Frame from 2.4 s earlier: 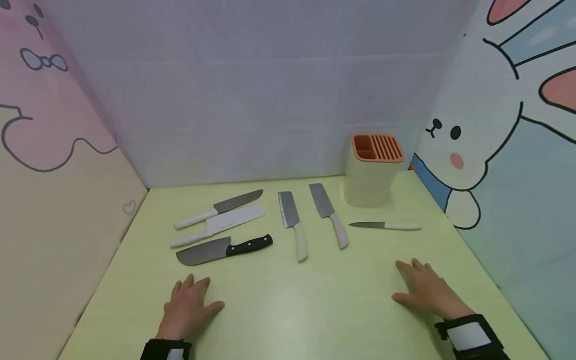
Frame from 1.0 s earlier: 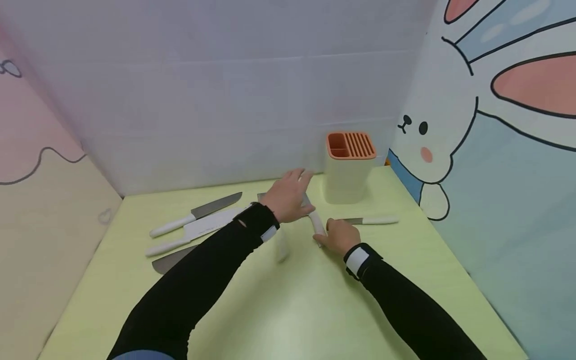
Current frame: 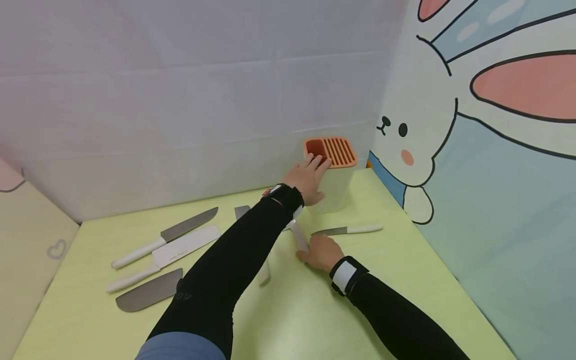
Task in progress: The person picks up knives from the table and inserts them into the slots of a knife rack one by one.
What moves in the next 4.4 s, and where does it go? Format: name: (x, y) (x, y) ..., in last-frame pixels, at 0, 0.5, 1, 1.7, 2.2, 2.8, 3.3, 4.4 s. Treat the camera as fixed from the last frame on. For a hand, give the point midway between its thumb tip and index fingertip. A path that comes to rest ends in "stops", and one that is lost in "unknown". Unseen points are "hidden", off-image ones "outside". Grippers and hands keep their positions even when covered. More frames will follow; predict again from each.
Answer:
cleaver with pinkish-white handle: (295, 229) (298, 230) (302, 238) (302, 238) (304, 228) (303, 207) (298, 218) (335, 194)
left hand: (326, 177) (324, 177) (322, 176) (322, 176) (304, 215) (252, 251) (251, 227) (203, 255)
right hand: (305, 254) (308, 257) (309, 251) (304, 244) (306, 226) (328, 201) (330, 205) (344, 185)

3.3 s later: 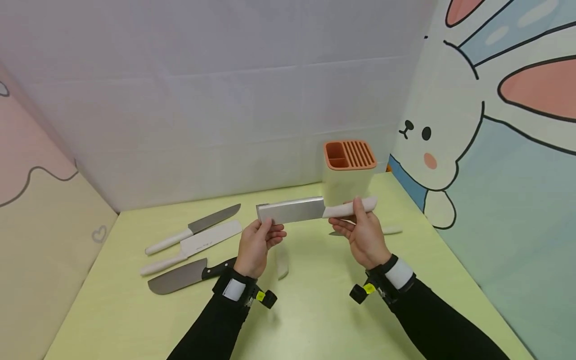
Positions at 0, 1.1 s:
cleaver with pinkish-white handle: (320, 210) (359, 187)
left hand: (273, 220) (228, 243)
right hand: (350, 202) (365, 183)

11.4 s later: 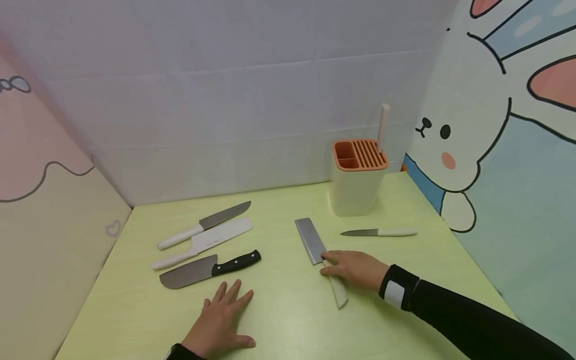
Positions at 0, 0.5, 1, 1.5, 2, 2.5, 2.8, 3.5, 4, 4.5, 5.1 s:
cleaver with cream handle: (320, 259) (319, 264) (319, 263) (319, 259) (321, 263) (321, 263) (326, 251) (355, 212) (378, 202) (392, 196) hidden
right hand: (329, 272) (330, 275) (328, 277) (323, 279) (326, 270) (328, 269) (332, 262) (356, 214) (386, 199) (396, 195) unknown

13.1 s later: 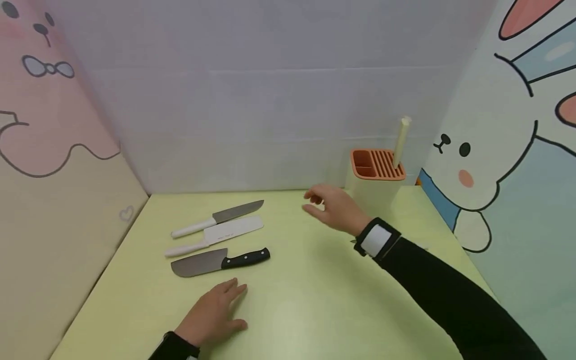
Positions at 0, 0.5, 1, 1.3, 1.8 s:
cleaver with black handle: (220, 261) (220, 261) (222, 261) (223, 263) (240, 267)
left hand: (245, 304) (221, 272) (220, 273) (221, 273) (224, 276)
right hand: (304, 205) (262, 255) (261, 259) (262, 261) (282, 268)

